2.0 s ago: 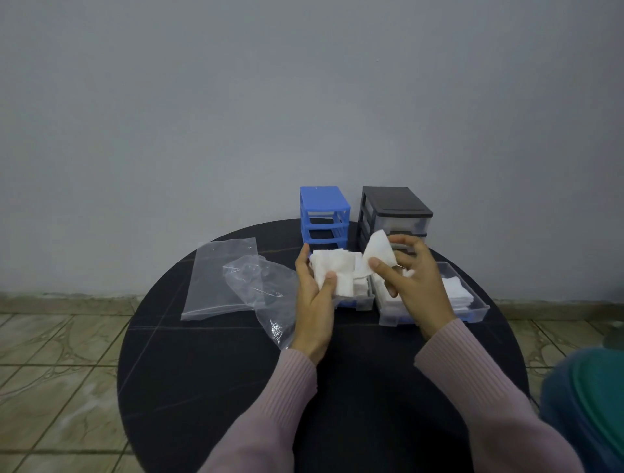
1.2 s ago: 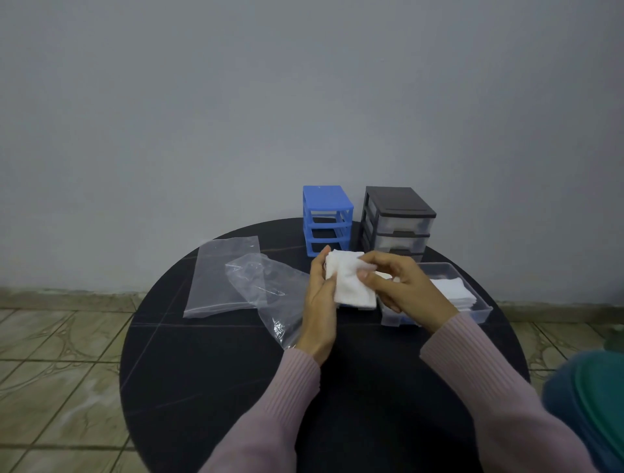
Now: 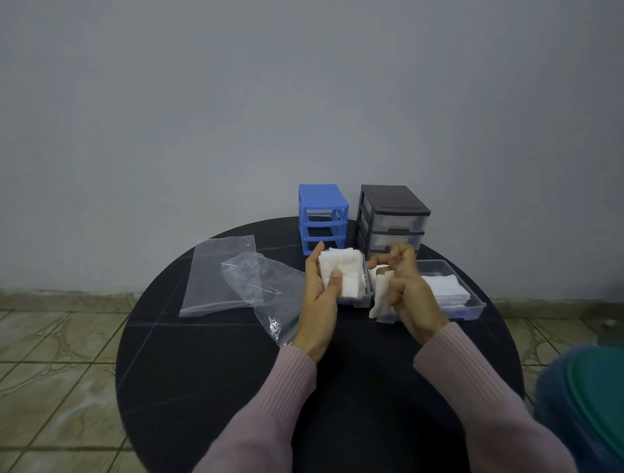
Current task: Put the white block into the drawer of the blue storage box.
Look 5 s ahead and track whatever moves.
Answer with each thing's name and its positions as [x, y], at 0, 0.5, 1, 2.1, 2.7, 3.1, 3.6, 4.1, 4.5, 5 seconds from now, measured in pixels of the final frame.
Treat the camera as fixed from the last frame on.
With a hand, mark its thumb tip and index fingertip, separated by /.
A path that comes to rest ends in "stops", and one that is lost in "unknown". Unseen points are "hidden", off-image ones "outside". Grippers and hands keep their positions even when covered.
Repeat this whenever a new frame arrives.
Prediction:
stack of white cotton pads: [341, 271] [358, 257] [392, 236] [413, 245] [418, 236] [435, 241] [434, 265] stops
single white cotton pad: [380, 289] [449, 263] [448, 273] [448, 282] [448, 282] [448, 282] [448, 282] hidden hidden hidden
left hand: [340, 268]/[328, 238] [351, 254]/[336, 228] [382, 238]/[366, 217] [403, 235]/[388, 223] [418, 241]/[420, 222] [383, 246]/[384, 220] [381, 240]/[381, 219] [382, 243]/[387, 224] [379, 255]/[375, 239] [373, 270]/[355, 251]
right hand: [388, 284]/[383, 259] [454, 258]/[461, 248] [450, 274]/[462, 263] [447, 249]/[429, 245] [408, 252]/[412, 218] [438, 233]/[425, 222] [431, 250]/[420, 255] [422, 270]/[416, 255] [426, 277]/[424, 257] [395, 270]/[389, 245]

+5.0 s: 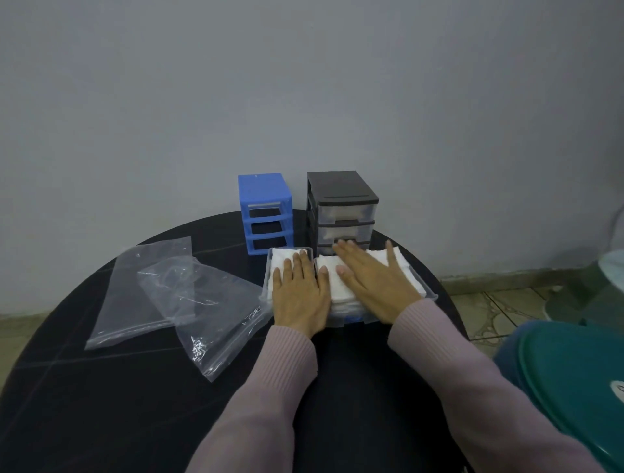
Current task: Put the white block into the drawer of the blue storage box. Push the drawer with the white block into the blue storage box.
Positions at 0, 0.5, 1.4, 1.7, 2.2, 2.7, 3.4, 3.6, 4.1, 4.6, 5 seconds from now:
stack of white cotton pads: [385, 258] [385, 258] [385, 258] [385, 258] [373, 245] [271, 227] [262, 210] [259, 209] stops
clear plastic drawer with white pads: [402, 280] [402, 280] [402, 280] [402, 286] [391, 263] [265, 227] [256, 208] [254, 208] [260, 210] stops
left hand: [320, 268]/[301, 247] [314, 270]/[298, 251] [300, 231]/[300, 229] [290, 212]/[293, 219] [227, 207]/[239, 178] [238, 204]/[252, 180] [238, 198]/[256, 188] [237, 196]/[257, 187] [246, 199]/[256, 191] [244, 195]/[257, 190] [237, 197]/[255, 190]
right hand: [341, 267]/[335, 239] [344, 263]/[338, 239] [372, 281]/[381, 252] [372, 284]/[383, 253] [360, 256]/[363, 231] [256, 245]/[267, 220] [248, 230]/[259, 201] [247, 228]/[258, 199] [253, 226]/[264, 210] [240, 228]/[266, 204] [245, 233]/[260, 202]

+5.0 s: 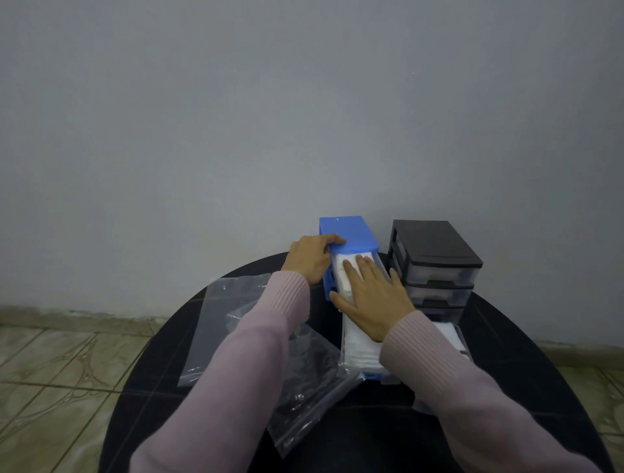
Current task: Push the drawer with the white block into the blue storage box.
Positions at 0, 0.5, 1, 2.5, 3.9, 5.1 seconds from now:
clear plastic drawer with white pads: [358, 275] [353, 276] [353, 271] [348, 259] [354, 260] [354, 260]
clear plastic drawer with white pads: [368, 345] [368, 345] [368, 345] [368, 345] [364, 324] [358, 296]
left hand: [321, 243]/[338, 237] [329, 244]/[341, 237] [342, 249]/[343, 239] [338, 254]/[340, 237] [317, 271]/[343, 244] [323, 261]/[344, 241]
right hand: [331, 288]/[345, 253] [343, 293]/[348, 254] [346, 278]/[352, 251] [361, 248]/[356, 234] [336, 333]/[363, 302] [335, 299]/[354, 287]

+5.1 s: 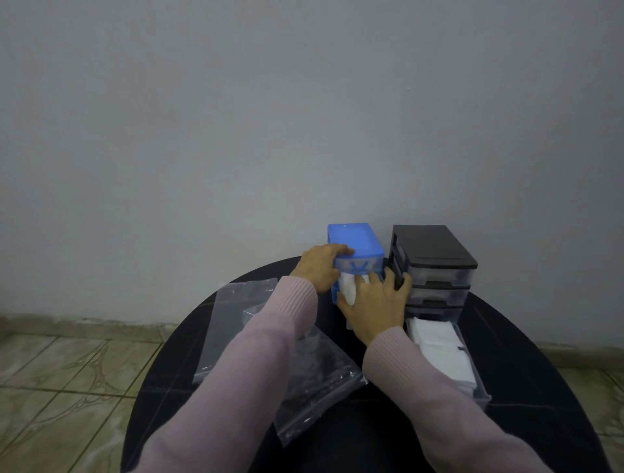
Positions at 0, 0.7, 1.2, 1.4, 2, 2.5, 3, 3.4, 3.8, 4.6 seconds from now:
clear plastic drawer with white pads: [361, 297] [364, 299] [365, 296] [361, 285] [360, 286] stops
left hand: [327, 265]/[347, 246] [338, 272]/[349, 246] [361, 310]/[349, 245] [358, 295]/[350, 245] [351, 296]/[350, 278] [350, 293]/[349, 281] [351, 293]/[350, 274] [350, 287]/[351, 268] [344, 282]/[351, 276] [344, 286]/[342, 277]
right hand: [339, 300]/[357, 289] [369, 282]/[362, 261] [377, 311]/[375, 242] [368, 292]/[370, 251] [372, 289]/[368, 275] [373, 286]/[362, 261] [364, 289]/[357, 259] [365, 289]/[364, 271] [366, 283]/[357, 256] [366, 285]/[364, 268]

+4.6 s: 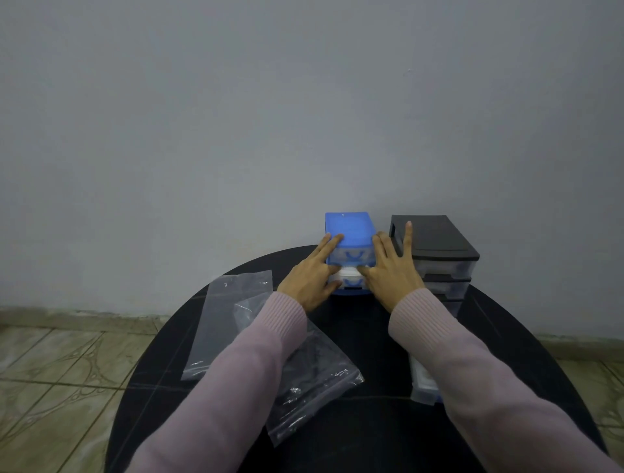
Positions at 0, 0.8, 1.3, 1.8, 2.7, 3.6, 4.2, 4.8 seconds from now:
clear plastic drawer with white pads: [427, 377] [427, 377] [427, 377] [427, 377] [419, 361] [362, 309] stops
left hand: [340, 278]/[338, 269] [338, 268]/[342, 262] [332, 266]/[333, 265] [325, 267]/[343, 258] [377, 327]/[374, 327] [354, 253]/[357, 227] [350, 246]/[355, 223] [351, 247]/[355, 224]
right hand: [363, 277]/[361, 260] [388, 288]/[384, 281] [386, 280]/[385, 262] [389, 288]/[383, 267] [418, 316]/[417, 307] [335, 316]/[348, 282] [335, 309]/[349, 280] [337, 322]/[350, 284]

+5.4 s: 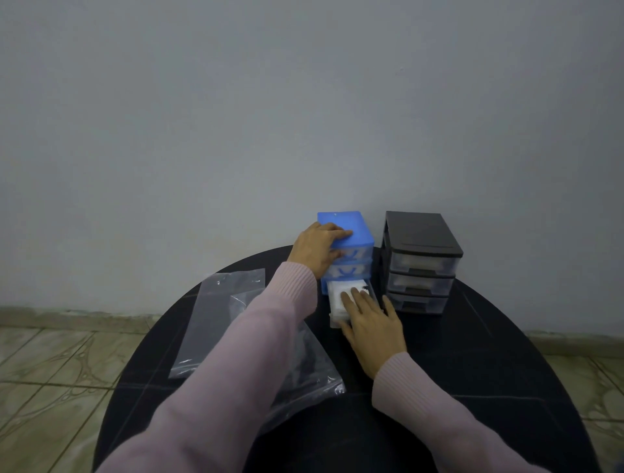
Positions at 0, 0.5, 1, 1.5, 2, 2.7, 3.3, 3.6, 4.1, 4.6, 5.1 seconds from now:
clear plastic drawer with white pads: [351, 303] [348, 301] [349, 296] [347, 294] [346, 291] [344, 289] [344, 284] stops
left hand: [342, 244]/[347, 221] [343, 244]/[348, 222] [342, 244]/[348, 223] [344, 289]/[344, 271] [341, 297]/[339, 279] [337, 284]/[340, 279] [332, 279]/[338, 270] [334, 283]/[339, 279] [331, 277]/[333, 278] [332, 275]/[332, 279] [325, 267]/[332, 266]
right hand: [338, 315]/[343, 283] [361, 320]/[332, 285] [351, 308]/[339, 271] [362, 309]/[368, 290] [362, 291]/[369, 284] [364, 288]/[361, 281] [378, 300]/[366, 270] [383, 307]/[372, 286] [358, 280]/[357, 272] [355, 283]/[349, 265] [375, 281]/[367, 266]

